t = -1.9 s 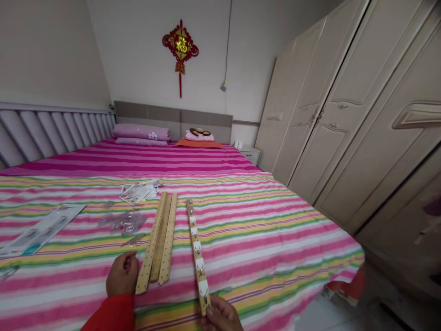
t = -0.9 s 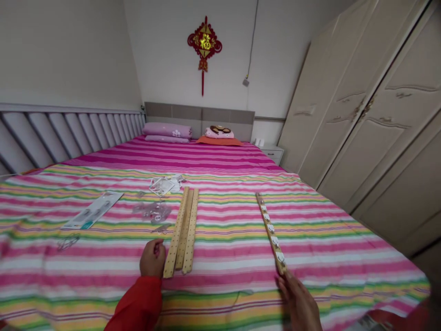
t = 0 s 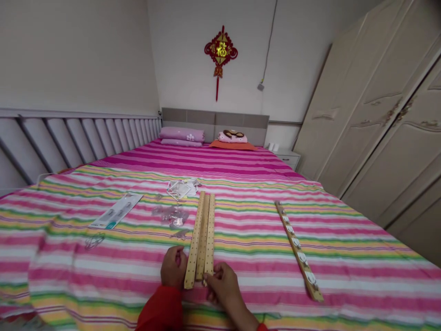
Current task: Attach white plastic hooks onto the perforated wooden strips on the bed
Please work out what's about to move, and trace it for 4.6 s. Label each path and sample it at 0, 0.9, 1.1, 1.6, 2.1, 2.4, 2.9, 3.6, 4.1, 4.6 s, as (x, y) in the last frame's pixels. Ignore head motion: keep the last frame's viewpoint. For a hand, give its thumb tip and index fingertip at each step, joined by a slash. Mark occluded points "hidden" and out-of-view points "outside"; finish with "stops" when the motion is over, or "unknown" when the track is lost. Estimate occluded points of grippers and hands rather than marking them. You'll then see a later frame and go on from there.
perforated wooden strip: (210, 235) (227, 248) stops
left hand: (181, 252)/(183, 249) (181, 252)/(183, 250) (180, 251)/(181, 249) (174, 247)/(174, 243) (166, 217)/(167, 214) (170, 215)/(172, 212) (168, 217)/(172, 214) (167, 219)/(172, 216) (167, 215)/(167, 215) (165, 216)/(162, 215)
right hand: (202, 271)/(214, 272) (228, 288)/(227, 289) (232, 284)/(229, 290) (246, 275)/(243, 279) (245, 280)/(243, 281) stops

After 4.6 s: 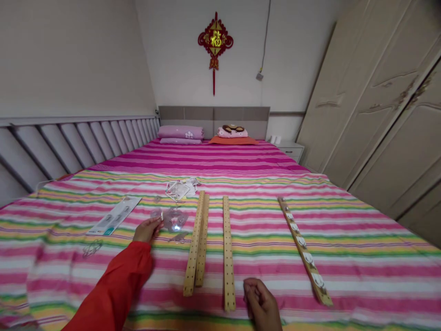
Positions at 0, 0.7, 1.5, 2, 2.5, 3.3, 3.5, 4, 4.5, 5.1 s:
white adhesive hook: (161, 217) (160, 219) (153, 228) (154, 227) (153, 226) (145, 229) (160, 245) (212, 292) (224, 304) (231, 304)
left hand: (163, 220)/(159, 219) (158, 220)/(157, 217) (153, 230)/(154, 227) (153, 226)/(154, 223) (154, 225)/(158, 219) (147, 230)/(150, 221) (164, 247)/(171, 231) (213, 287)/(211, 277) (231, 313)/(232, 302) (229, 313)/(228, 308)
right hand: (247, 285)/(245, 287) (247, 285)/(245, 288) (247, 287)/(244, 288) (247, 285)/(245, 289) (247, 287)/(244, 288) (247, 287)/(245, 288) (247, 286)/(246, 287) (215, 320)/(221, 309) (225, 319)/(229, 303) (239, 302)/(239, 306)

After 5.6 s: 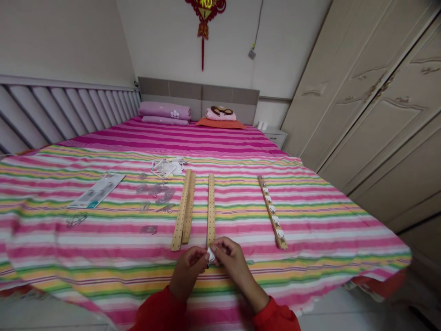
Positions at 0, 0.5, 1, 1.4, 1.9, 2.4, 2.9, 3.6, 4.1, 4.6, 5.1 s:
white adhesive hook: (210, 255) (210, 240) (211, 246) stops
clear adhesive hook: (150, 230) (150, 230) (150, 230) (150, 230) (150, 230) (150, 230) (150, 230) (150, 230) (144, 231) (195, 236) (211, 226)
left hand: (210, 254)/(208, 257) (212, 239)/(206, 240) (211, 242)/(208, 246) (210, 242)/(207, 246) (209, 242)/(204, 246) (211, 236)/(210, 244) (210, 234)/(209, 244) unknown
right hand: (212, 246)/(212, 249) (213, 235)/(213, 235) (214, 240)/(214, 239) (213, 240)/(214, 241) (213, 239)/(216, 240) (212, 238)/(213, 248) (211, 238)/(212, 247) (221, 240)/(218, 248) (224, 238)/(222, 244) (205, 233)/(203, 231) (216, 224)/(216, 226)

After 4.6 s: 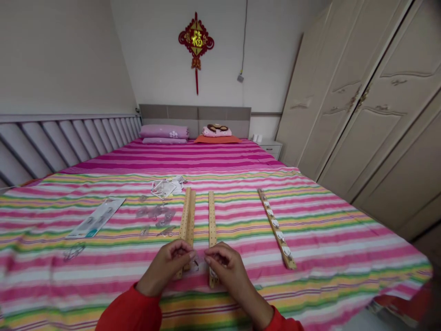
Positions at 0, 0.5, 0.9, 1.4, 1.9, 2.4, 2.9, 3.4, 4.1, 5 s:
clear adhesive hook: (197, 262) (213, 249) stops
left hand: (197, 252)/(192, 255) (212, 240)/(210, 240) (213, 243)/(209, 243) (213, 243)/(210, 243) (211, 242)/(211, 242) (210, 243)/(209, 242) (210, 244)/(211, 239) (209, 248)/(211, 240) (157, 235)/(157, 235) (156, 237)/(154, 234)
right hand: (207, 258)/(205, 255) (218, 246)/(218, 248) (217, 245)/(219, 247) (218, 245)/(219, 248) (217, 245)/(219, 249) (218, 246)/(219, 248) (218, 249)/(214, 241) (218, 247)/(217, 238) (221, 245)/(220, 244) (222, 246)/(221, 244)

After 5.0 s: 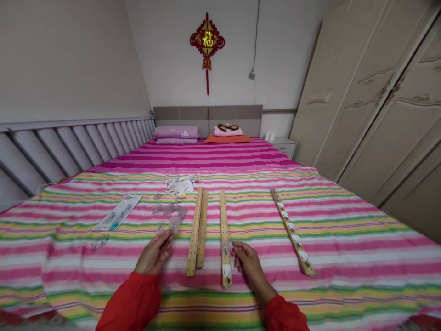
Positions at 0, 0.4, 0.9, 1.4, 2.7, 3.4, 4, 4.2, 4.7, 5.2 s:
clear adhesive hook: (174, 225) (215, 234) (224, 231) stops
clear adhesive hook: hidden (182, 232) (182, 232) (182, 232) (182, 232) (182, 232) (182, 232) (177, 231) (205, 226) (226, 230)
left hand: (170, 234)/(169, 231) (212, 241)/(209, 239) (222, 228)/(221, 229) (222, 226)/(221, 227) (220, 229)/(223, 224) (217, 227)/(219, 221) (179, 233)/(178, 234) (178, 230)/(177, 231) (208, 224)/(207, 224) (223, 225)/(225, 222)
right hand: (234, 246)/(233, 244) (228, 239)/(225, 239) (228, 227)/(226, 228) (228, 228)/(228, 226) (228, 229)/(227, 225) (229, 228)/(229, 221) (230, 227)/(231, 225) (231, 227)/(231, 225) (231, 223)/(230, 229) (228, 224)/(227, 222)

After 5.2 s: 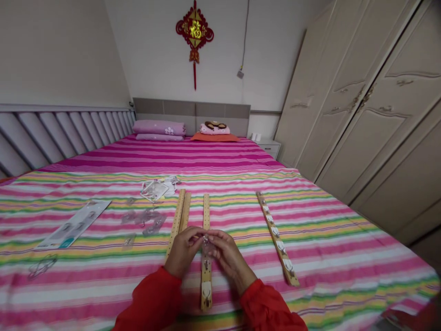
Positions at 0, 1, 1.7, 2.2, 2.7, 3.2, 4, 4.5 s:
perforated wooden strip: (206, 248) (206, 248) (206, 248) (206, 248) (206, 248) (206, 248) (206, 248) (208, 265)
white adhesive hook: (206, 291) (206, 291) (206, 291) (206, 291) (206, 291) (206, 291) (206, 291) (212, 323)
clear adhesive hook: (206, 265) (206, 265) (206, 265) (206, 265) (206, 265) (206, 265) (206, 265) (210, 289)
clear adhesive hook: (207, 241) (207, 241) (207, 241) (207, 241) (207, 241) (207, 241) (207, 241) (208, 259)
clear adhesive hook: (207, 244) (208, 228) (209, 221) (207, 221) (207, 223) (207, 224) (207, 226) (207, 238)
left hand: (204, 237)/(206, 233) (209, 223)/(203, 224) (209, 219)/(206, 219) (206, 217)/(203, 219) (205, 221)/(204, 221) (205, 221)/(203, 221) (205, 223)/(205, 225) (207, 235)/(206, 237)
right hand: (209, 236)/(209, 233) (213, 222)/(214, 222) (214, 213)/(214, 214) (210, 217)/(211, 218) (210, 219)/(211, 220) (211, 220)/(212, 221) (209, 222)/(207, 221) (208, 234)/(207, 233)

